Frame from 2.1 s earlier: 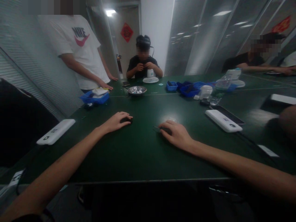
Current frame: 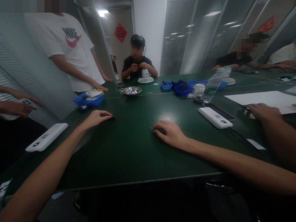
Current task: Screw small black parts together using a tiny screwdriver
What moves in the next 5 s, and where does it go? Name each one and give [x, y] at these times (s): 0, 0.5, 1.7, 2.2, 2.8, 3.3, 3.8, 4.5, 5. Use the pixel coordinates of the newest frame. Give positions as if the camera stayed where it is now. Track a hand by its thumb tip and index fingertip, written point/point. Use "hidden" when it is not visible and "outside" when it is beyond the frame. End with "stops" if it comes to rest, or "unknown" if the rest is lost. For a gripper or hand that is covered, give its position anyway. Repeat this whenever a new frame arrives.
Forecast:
tiny black screwdriver: [159, 129] [159, 130] [159, 130] [158, 130] [158, 131] [158, 131] [156, 133] [155, 136] [157, 131]
small black plastic part: [111, 118] [111, 118] [104, 114] hidden hidden [99, 114] [143, 136] [144, 137] [141, 133]
left hand: [111, 118]/[112, 116] [111, 118]/[111, 117] [103, 116]/[105, 115] [98, 115]/[96, 116] [97, 114]/[96, 113] [102, 114]/[100, 114] [144, 138]/[146, 135] [144, 140]/[147, 133] [141, 135]/[145, 127]
right hand: [157, 132]/[154, 129] [157, 132]/[154, 128] [157, 133]/[154, 129] [157, 133]/[154, 129] [157, 133]/[154, 130] [156, 134]/[153, 130] [155, 137]/[152, 133] [154, 139]/[151, 136] [155, 134]/[153, 131]

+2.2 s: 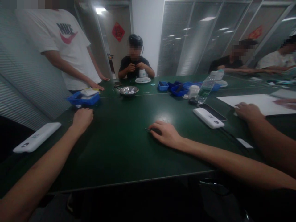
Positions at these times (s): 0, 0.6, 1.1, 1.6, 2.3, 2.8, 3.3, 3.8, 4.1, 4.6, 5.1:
tiny black screwdriver: [154, 130] [154, 130] [154, 131] [152, 133] [152, 136] [153, 131] stops
small black plastic part: hidden hidden [95, 114] [139, 135] [140, 137] [137, 132] [100, 115] stops
left hand: [94, 115]/[91, 116] [92, 114]/[91, 113] [97, 114]/[96, 113] [140, 138]/[142, 135] [140, 140]/[143, 133] [137, 135]/[141, 127] [101, 116]/[101, 113] [127, 145]/[130, 141] [127, 137]/[126, 137] [98, 112]/[97, 109] [100, 115]/[98, 113]
right hand: [153, 133]/[150, 129] [153, 133]/[150, 130] [153, 134]/[150, 130] [151, 137]/[148, 133] [150, 139]/[147, 136] [151, 134]/[149, 131] stops

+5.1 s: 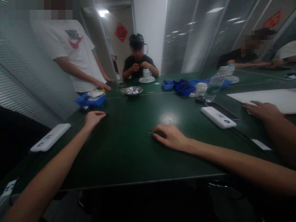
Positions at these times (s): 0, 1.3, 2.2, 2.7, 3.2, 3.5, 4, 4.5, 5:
small black plastic part: [106, 115] [105, 115] [143, 133] [146, 135] [144, 132] [130, 121] [126, 119] [126, 119] [105, 114]
left hand: [106, 116]/[104, 114] [106, 115]/[105, 115] [145, 135]/[146, 133] [147, 138]/[150, 134] [145, 135]/[147, 133] [130, 124]/[133, 121] [126, 122]/[127, 119] [125, 122]/[127, 119] [105, 116]/[106, 113]

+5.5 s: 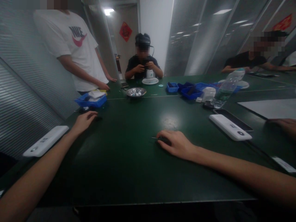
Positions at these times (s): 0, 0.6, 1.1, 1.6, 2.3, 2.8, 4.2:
tiny black screwdriver: [163, 139] [163, 139] [163, 139] [163, 139] [162, 140] [162, 141] [161, 146]
small black plastic part: [98, 118] [99, 119] [99, 119] [99, 119] [99, 118] hidden [140, 142]
left hand: [96, 116]/[97, 114] [95, 115]/[95, 113] [98, 115]/[97, 113] [100, 118]/[97, 116] [100, 118]/[99, 118] [101, 119]/[101, 119] [144, 146]/[146, 142]
right hand: [161, 143]/[158, 139] [161, 143]/[158, 138] [161, 143]/[158, 138] [161, 143]/[158, 138] [161, 144]/[158, 139] [161, 144]/[158, 140] [160, 150]/[156, 145]

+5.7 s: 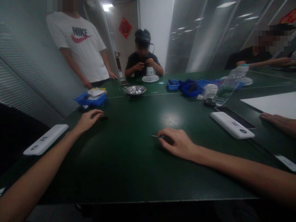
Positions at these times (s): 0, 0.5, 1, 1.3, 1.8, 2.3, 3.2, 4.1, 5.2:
tiny black screwdriver: [164, 138] [164, 138] [163, 138] [164, 138] [163, 138] [163, 138] [163, 139] [161, 144] [163, 136]
small black plastic part: [104, 118] [104, 118] [104, 118] [104, 118] [104, 118] [104, 118] [104, 119] [145, 144] [148, 149]
left hand: [102, 115]/[103, 113] [103, 116]/[101, 116] [105, 117]/[104, 115] [106, 118]/[105, 115] [106, 119]/[105, 116] [102, 118]/[104, 115] [104, 120]/[104, 120] [145, 145]/[148, 143] [146, 152]/[151, 148]
right hand: [161, 141]/[159, 137] [161, 141]/[159, 137] [161, 141]/[158, 137] [162, 141]/[158, 137] [162, 142]/[158, 137] [161, 142]/[158, 138] [161, 143]/[158, 138] [160, 147]/[157, 143] [161, 138]/[160, 135]

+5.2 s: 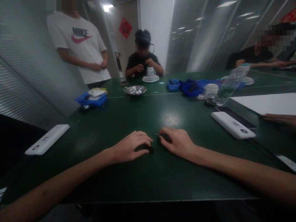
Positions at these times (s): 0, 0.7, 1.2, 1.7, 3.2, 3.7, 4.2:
tiny black screwdriver: [164, 136] [164, 137] [164, 137] [164, 137] [163, 139] [161, 147] [161, 147]
small black plastic part: [149, 149] [106, 118] [106, 118] [106, 118] [114, 121] [143, 146] [145, 146]
left hand: [147, 152]/[152, 149] [103, 117]/[105, 114] [102, 118]/[100, 118] [105, 117]/[105, 115] [113, 123]/[114, 122] [145, 151]/[148, 146] [147, 150]/[151, 146]
right hand: [161, 139]/[160, 135] [161, 139]/[160, 136] [161, 140]/[160, 136] [161, 139]/[160, 136] [161, 142]/[159, 138] [160, 150]/[156, 147] [159, 150]/[156, 147]

